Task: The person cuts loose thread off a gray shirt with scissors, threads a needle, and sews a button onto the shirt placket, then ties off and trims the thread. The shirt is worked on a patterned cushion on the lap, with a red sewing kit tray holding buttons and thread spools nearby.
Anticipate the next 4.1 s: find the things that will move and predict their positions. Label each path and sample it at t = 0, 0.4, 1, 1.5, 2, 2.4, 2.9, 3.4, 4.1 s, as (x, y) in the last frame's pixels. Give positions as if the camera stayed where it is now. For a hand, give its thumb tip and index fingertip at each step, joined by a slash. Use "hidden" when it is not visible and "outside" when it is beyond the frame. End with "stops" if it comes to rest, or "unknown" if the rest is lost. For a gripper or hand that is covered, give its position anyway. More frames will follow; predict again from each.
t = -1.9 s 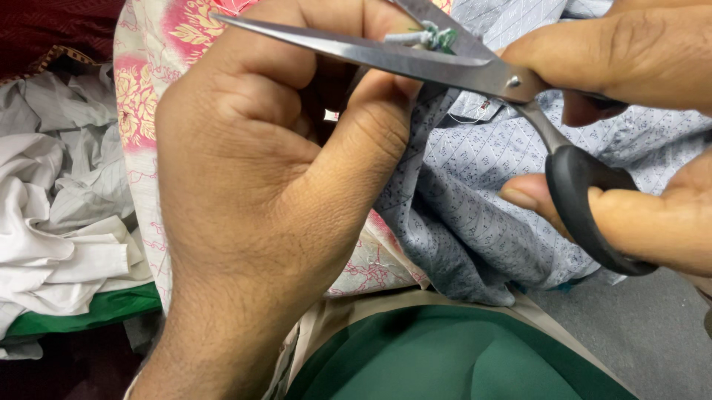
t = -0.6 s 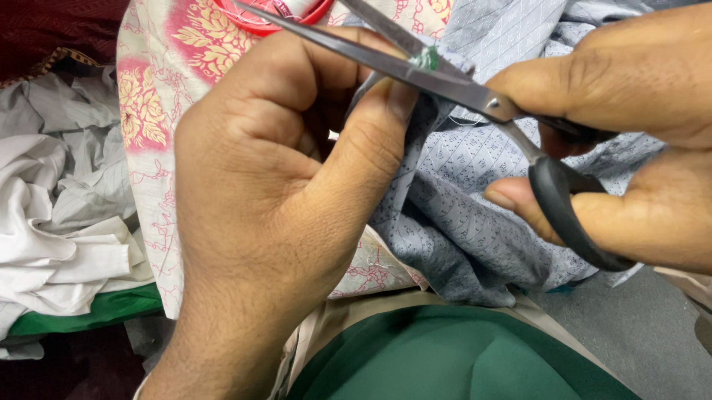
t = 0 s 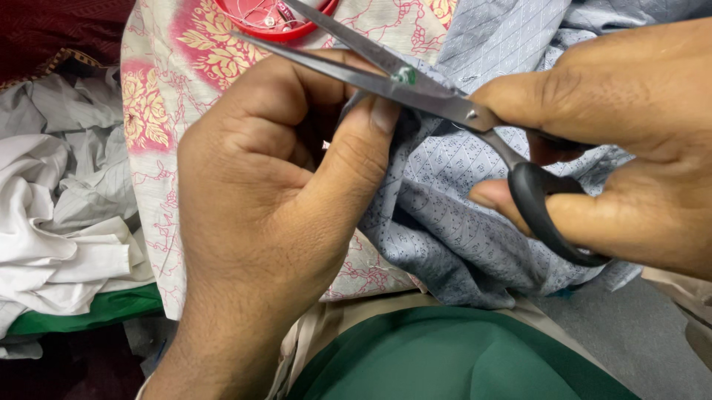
black-handled scissors: (473, 116) (474, 106) (481, 93) (485, 103) (500, 41) (441, 24) stops
gray patterned shirt: (462, 189) (455, 189) (466, 174) (445, 182) (473, 172) (477, 187) (451, 186) (454, 184) (463, 180)
left hand: (389, 97)/(370, 111) (372, 96)/(368, 80) (386, 63)/(380, 53) (375, 54)/(364, 96) (372, 56)/outside (398, 49)/outside (375, 109)/(319, 91) (377, 107)/(340, 59) (360, 120)/(323, 66)
right hand: (489, 198)/(467, 105) (494, 201)/(476, 98) (475, 199)/(475, 90) (470, 213)/(456, 123) (513, 89)/(540, 61) (457, 105)/(465, 77) outside/(487, 37) outside/(515, 48) (446, 154)/(436, 72)

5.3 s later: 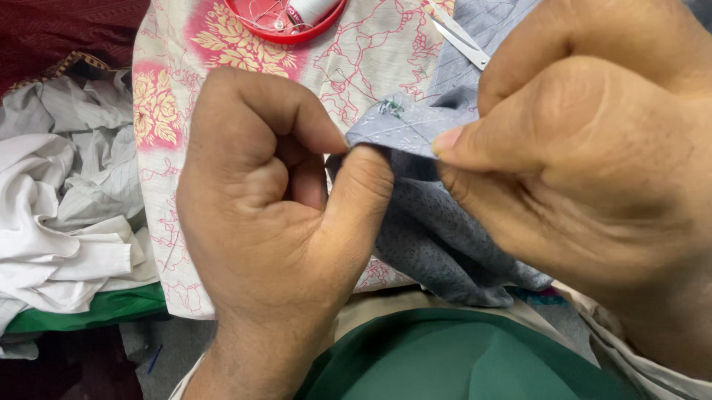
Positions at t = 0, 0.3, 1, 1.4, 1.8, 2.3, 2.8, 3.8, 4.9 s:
gray patterned shirt: (445, 200) (443, 202) (469, 220) (458, 223) (463, 203) (479, 202) (482, 203) (478, 204) (474, 213)
left hand: (374, 146)/(317, 135) (363, 134)/(370, 81) (382, 120)/(332, 76) (401, 143)/(363, 93) (392, 123)/(378, 42) (414, 121)/(393, 47) (401, 120)/(385, 38) (432, 104)/(403, 15) (373, 75)/(404, 55)
right hand: (436, 149)/(461, 142) (431, 135)/(463, 148) (433, 134)/(423, 98) (413, 112)/(428, 105) (537, 22)/(478, 58) (464, 37)/(462, 51) (461, 64)/(468, 34) (480, 15)/(466, 29) (451, 98)/(457, 58)

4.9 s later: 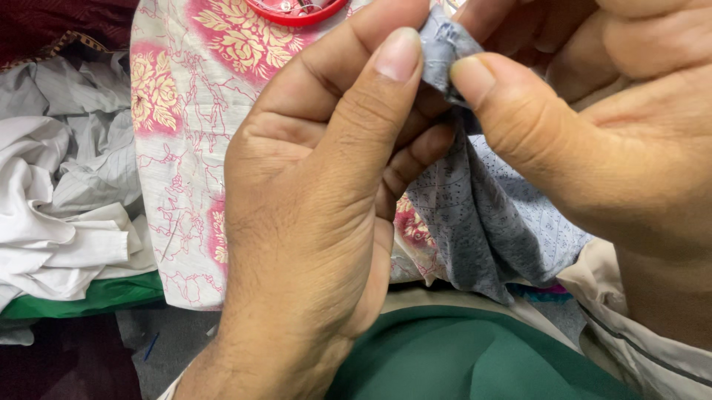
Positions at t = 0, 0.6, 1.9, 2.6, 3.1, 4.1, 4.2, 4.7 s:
gray patterned shirt: (489, 200) (492, 204) (463, 209) (468, 186) (452, 212) (470, 204) (463, 188) (463, 168)
left hand: (389, 49)/(421, 29) (416, 77)/(387, 42) (419, 109)/(359, 32) (389, 101)/(337, 36) (376, 118)/(349, 58) (428, 133)/(433, 156) (406, 94)/(427, 120) (355, 44)/(341, 29)
right hand: (468, 79)/(474, 36) (458, 60)/(488, 22) (445, 60)/(452, 43) (480, 52)/(459, 49) (409, 139)/(426, 103) (481, 39)/(437, 110) (482, 14)/(449, 101) outside/(456, 7)

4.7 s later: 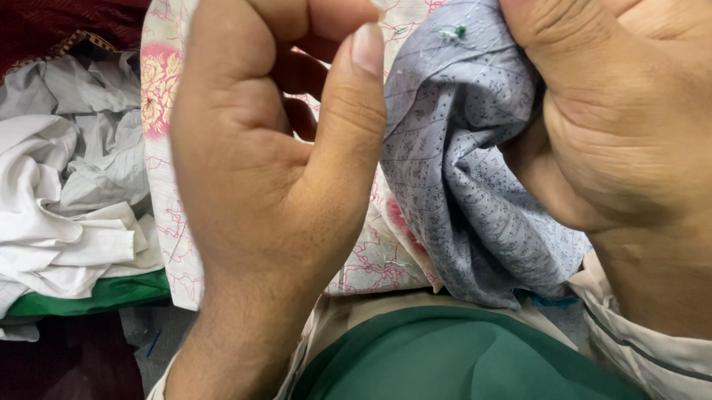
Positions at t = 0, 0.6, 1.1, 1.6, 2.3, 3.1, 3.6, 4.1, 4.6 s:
gray patterned shirt: (467, 172) (469, 183) (455, 177) (457, 159) (455, 195) (466, 205) (458, 205) (463, 206) (466, 207)
left hand: (359, 49)/(345, 34) (399, 85)/(397, 70) (388, 86)/(377, 83) (278, 102)/(318, 118) (415, 81)/(417, 89) (394, 143)/(434, 133) (406, 130)/(424, 127) (422, 133)/(420, 136) (449, 168)/(431, 142)
right hand: outside/(461, 11) (482, 4)/(480, 94) (487, 27)/(457, 67) (536, 13)/(500, 74) (451, 94)/(429, 108) (487, 44)/(441, 100) (480, 64)/(436, 104) (471, 69)/(445, 115) (483, 68)/(443, 109)

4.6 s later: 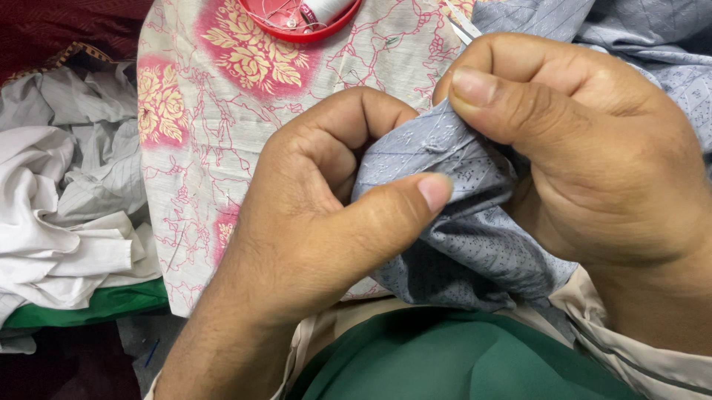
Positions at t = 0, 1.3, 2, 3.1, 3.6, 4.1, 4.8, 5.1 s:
gray patterned shirt: (467, 217) (486, 198) (477, 179) (474, 187) (478, 188) (463, 178) (462, 186) (480, 178)
left hand: (451, 180)/(433, 153) (429, 127)/(403, 81) (428, 119)/(389, 80) (426, 106)/(413, 102) (453, 114)/(435, 109) (450, 116)/(433, 116) (395, 104)/(392, 63) (387, 95)/(400, 37)
right hand: (483, 82)/(444, 121) (552, 31)/(494, 57) outside/(486, 28) (517, 72)/(477, 68) (517, 56)/(477, 49) (505, 62)/(467, 73) (472, 67)/(441, 81) (491, 74)/(504, 63)

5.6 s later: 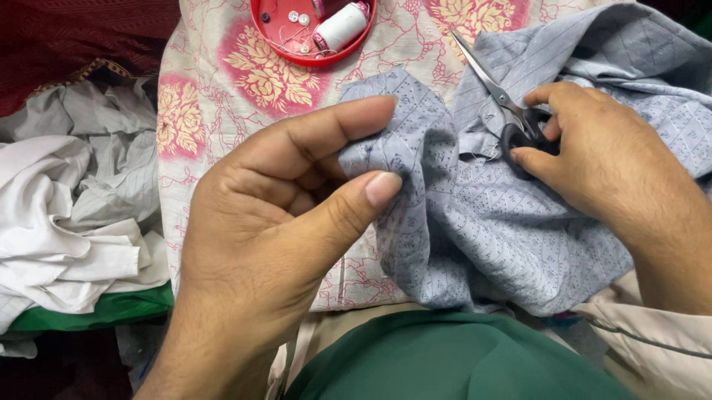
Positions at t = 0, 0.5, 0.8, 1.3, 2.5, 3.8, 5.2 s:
black-handled scissors: (504, 101) (550, 96) (507, 144) (494, 143) (533, 112) (510, 123) (507, 116)
gray patterned shirt: (495, 200) (496, 203) (484, 202) (477, 195) (488, 202) (486, 199) (493, 201)
left hand: (393, 186)/(387, 114) (383, 140)/(382, 111) (372, 129)/(389, 80) (386, 86)/(327, 86) (421, 99)/(342, 37) (416, 89)/(327, 75) (416, 118)/(403, 87)
right hand: (525, 163)/(539, 107) (524, 163)/(554, 80) (503, 241)/(517, 131) (501, 230)/(525, 124) (547, 211)/(545, 107) (517, 208)/(518, 123) (507, 145)/(534, 102)

